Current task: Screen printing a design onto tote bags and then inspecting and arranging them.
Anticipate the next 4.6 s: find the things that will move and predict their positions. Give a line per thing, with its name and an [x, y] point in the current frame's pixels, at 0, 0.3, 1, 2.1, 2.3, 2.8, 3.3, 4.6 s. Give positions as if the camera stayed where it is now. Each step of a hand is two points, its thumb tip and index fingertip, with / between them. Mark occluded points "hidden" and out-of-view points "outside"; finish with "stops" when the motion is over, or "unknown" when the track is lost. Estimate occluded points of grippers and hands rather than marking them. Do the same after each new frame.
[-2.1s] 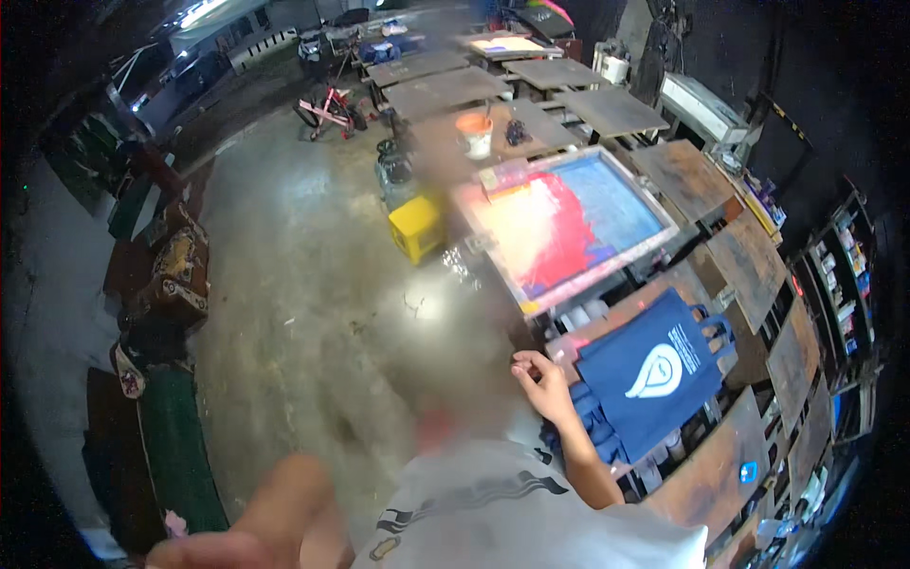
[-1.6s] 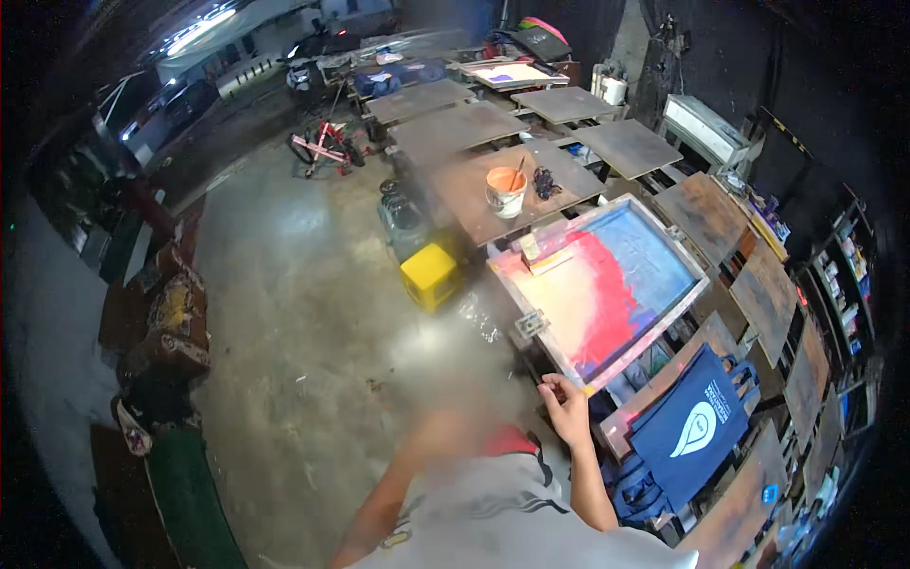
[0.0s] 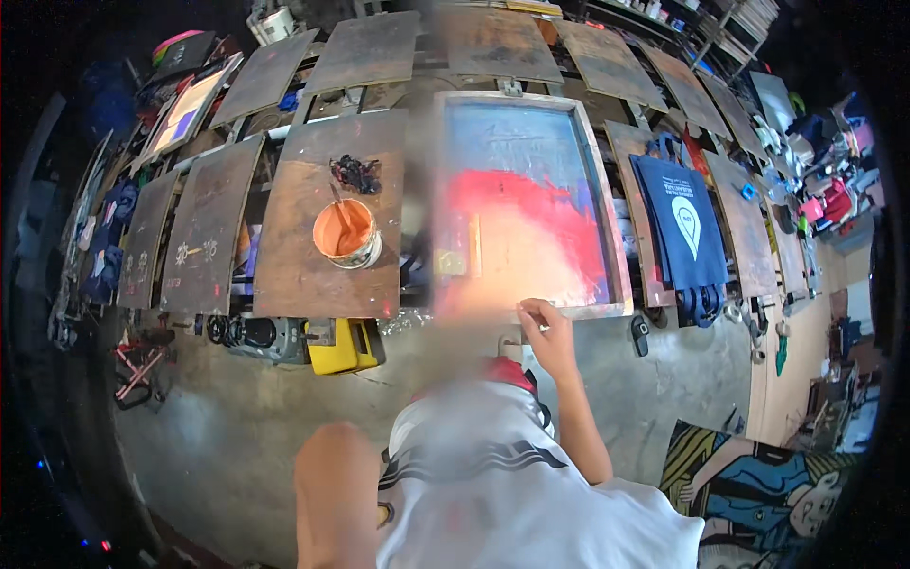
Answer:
wooden squeegee: [475, 245] [475, 245] [475, 245] [475, 245] [475, 245] [475, 245] [469, 235] [505, 241]
right hand: [524, 314]/[526, 305] [555, 312]/[558, 303] [594, 255]/[565, 258] [565, 246]/[514, 254] [545, 250]/[502, 253] [445, 271]/[462, 248] [476, 273]/[487, 251] [522, 267]/[525, 242]

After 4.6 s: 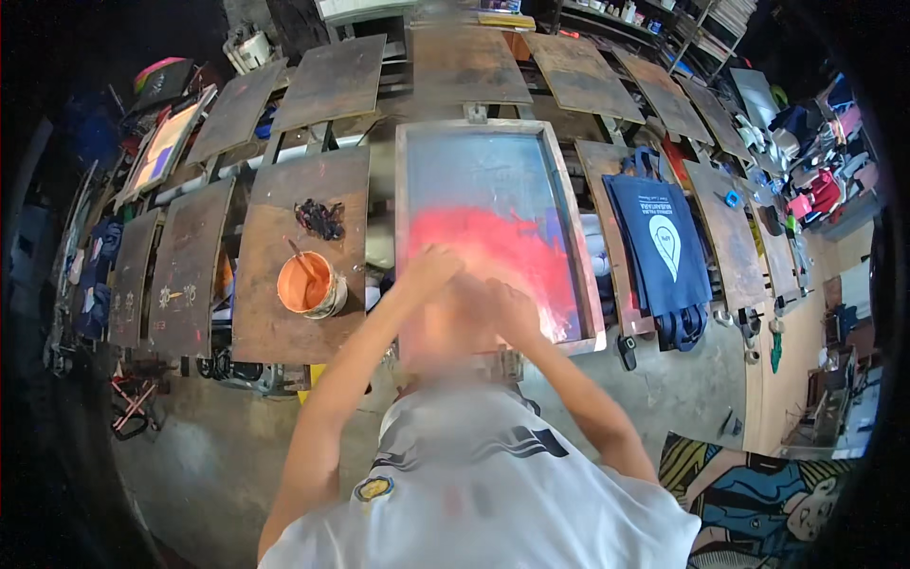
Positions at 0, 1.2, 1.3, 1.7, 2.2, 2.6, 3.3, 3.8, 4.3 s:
wooden squeegee: [468, 284] [441, 254] [444, 252] [496, 242] [452, 245] [444, 273] [450, 264] [473, 261] [450, 302]
left hand: [450, 289]/[458, 265] [437, 264]/[419, 241] [438, 260]/[424, 234] [473, 243]/[489, 217] [442, 261]/[432, 234] [435, 285]/[425, 258] [444, 278]/[432, 250] [459, 271]/[455, 239] [446, 319]/[433, 289]
right hand: [487, 310]/[489, 284] [463, 256]/[458, 234] [468, 255]/[465, 234] [511, 264]/[518, 251] [472, 255]/[474, 229] [469, 289]/[466, 263] [475, 278]/[476, 250] [493, 277]/[497, 251] [477, 320]/[475, 290]

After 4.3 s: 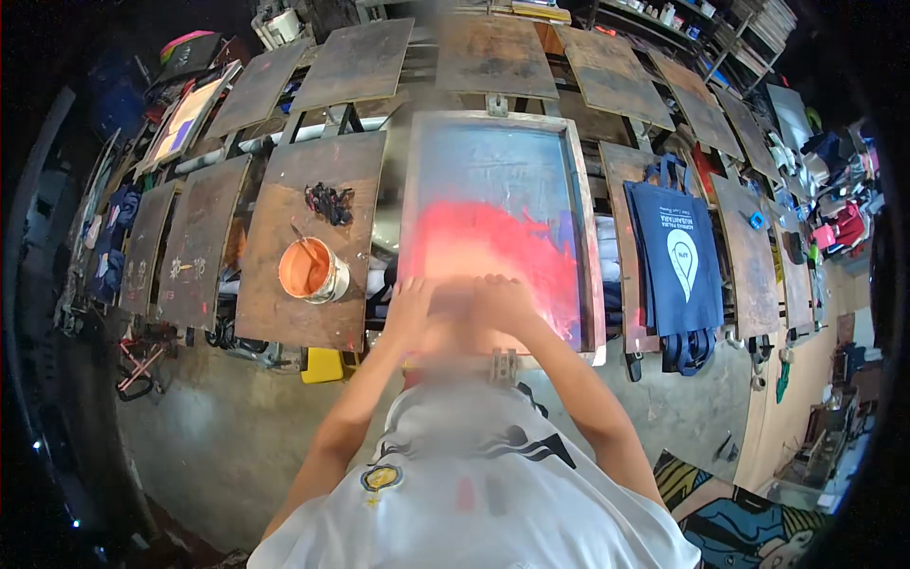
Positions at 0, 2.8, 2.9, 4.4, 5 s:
wooden squeegee: [454, 299] [458, 245] [454, 245] [445, 352] [444, 336]
right hand: [479, 320]/[481, 290] [490, 247]/[485, 236] [489, 251]/[484, 241] [480, 360]/[480, 355] [473, 348]/[473, 337]

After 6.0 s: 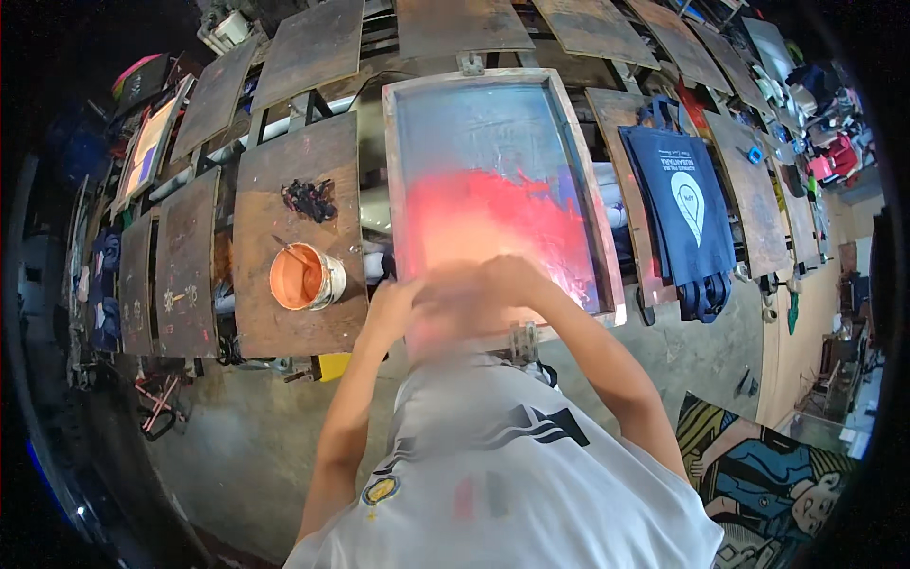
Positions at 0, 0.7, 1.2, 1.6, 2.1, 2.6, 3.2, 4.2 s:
wooden squeegee: [454, 292] [528, 259] [522, 261] [550, 263] [507, 248] [505, 252] [495, 251] [473, 279]
left hand: [433, 304]/[425, 284] [504, 251]/[510, 227] [507, 250]/[525, 230] [531, 250]/[551, 231] [493, 238]/[513, 218] [493, 242]/[515, 226] [487, 238]/[508, 227] [452, 275]/[459, 251]
right hand: [489, 303]/[480, 284] [541, 280]/[552, 272] [509, 288]/[532, 287] [537, 291]/[562, 274] [496, 278]/[524, 267] [490, 282]/[517, 276] [483, 283]/[508, 277] [482, 311]/[498, 297]

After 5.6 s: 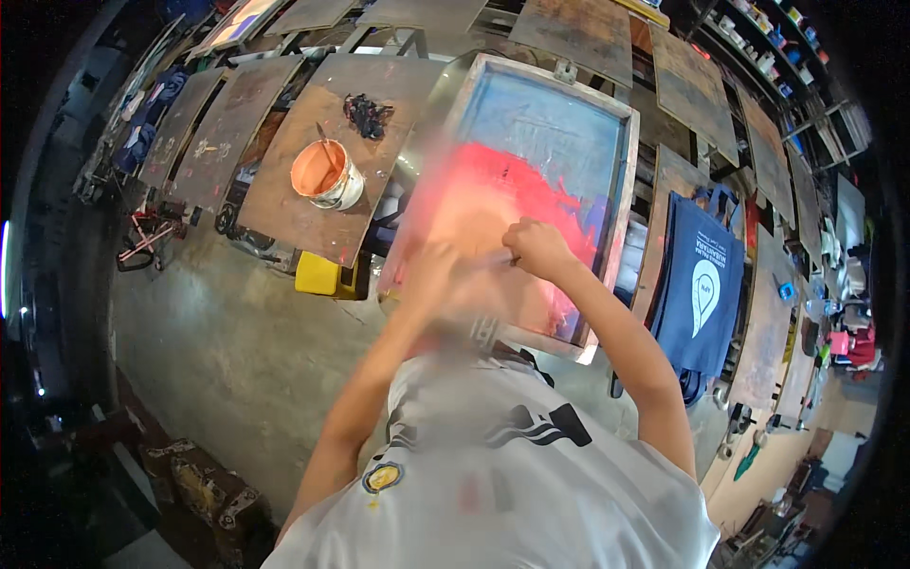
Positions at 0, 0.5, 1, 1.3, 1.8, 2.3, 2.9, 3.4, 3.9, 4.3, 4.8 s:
wooden squeegee: [482, 262] [457, 268] [472, 251] [460, 262] [448, 267] [455, 241] [449, 234] [448, 238] [530, 258] [505, 219] [466, 213]
left hand: [468, 276]/[456, 262] [437, 279]/[438, 254] [445, 249]/[456, 227] [431, 266]/[444, 239] [422, 276]/[435, 248] [427, 250]/[436, 224] [430, 239]/[435, 214] [429, 250]/[431, 220] [505, 239]/[530, 226] [484, 215]/[505, 195] [445, 216]/[454, 188]
right hand: [516, 260]/[513, 251] [489, 290]/[489, 269] [498, 274]/[503, 260] [481, 290]/[486, 264] [478, 290]/[478, 275] [478, 261]/[474, 236] [478, 257]/[484, 238] [478, 261]/[477, 240] [522, 282]/[542, 276] [516, 244]/[535, 236] [485, 238]/[492, 216]

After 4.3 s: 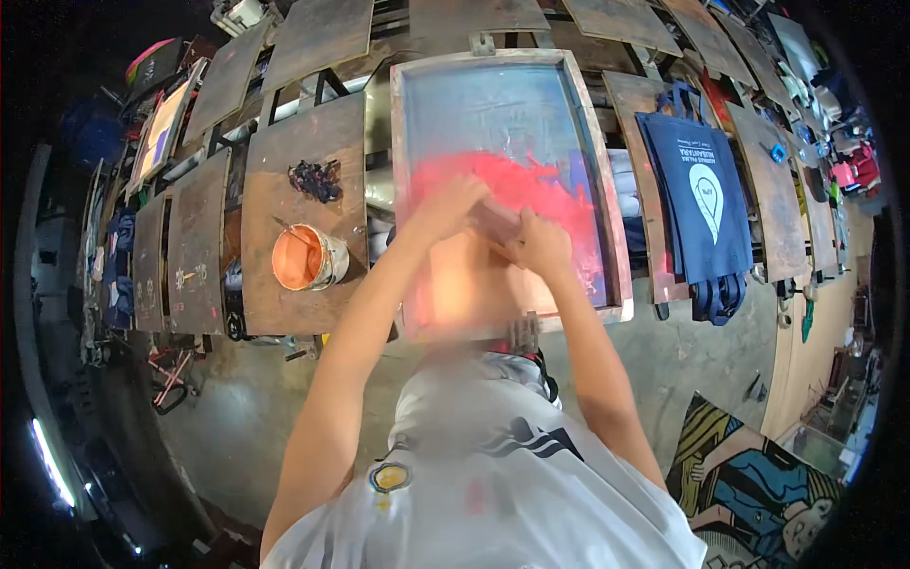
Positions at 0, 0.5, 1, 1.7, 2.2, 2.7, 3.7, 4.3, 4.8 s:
wooden squeegee: [495, 220] [455, 232] [462, 212] [438, 231] [472, 192] [455, 227] [488, 235] [512, 233] [578, 252]
left hand: [473, 225]/[484, 197] [437, 244]/[433, 214] [443, 221]/[446, 193] [429, 249]/[408, 229] [453, 210]/[449, 182] [448, 247]/[430, 223] [466, 242]/[476, 212] [488, 229]/[505, 206] [561, 232]/[577, 224]
right hand: [515, 239]/[530, 223] [484, 247]/[481, 223] [487, 229]/[493, 205] [464, 225]/[453, 205] [495, 204]/[498, 176] [483, 227]/[481, 206] [506, 260]/[524, 238] [517, 263]/[541, 247] [570, 281]/[597, 272]

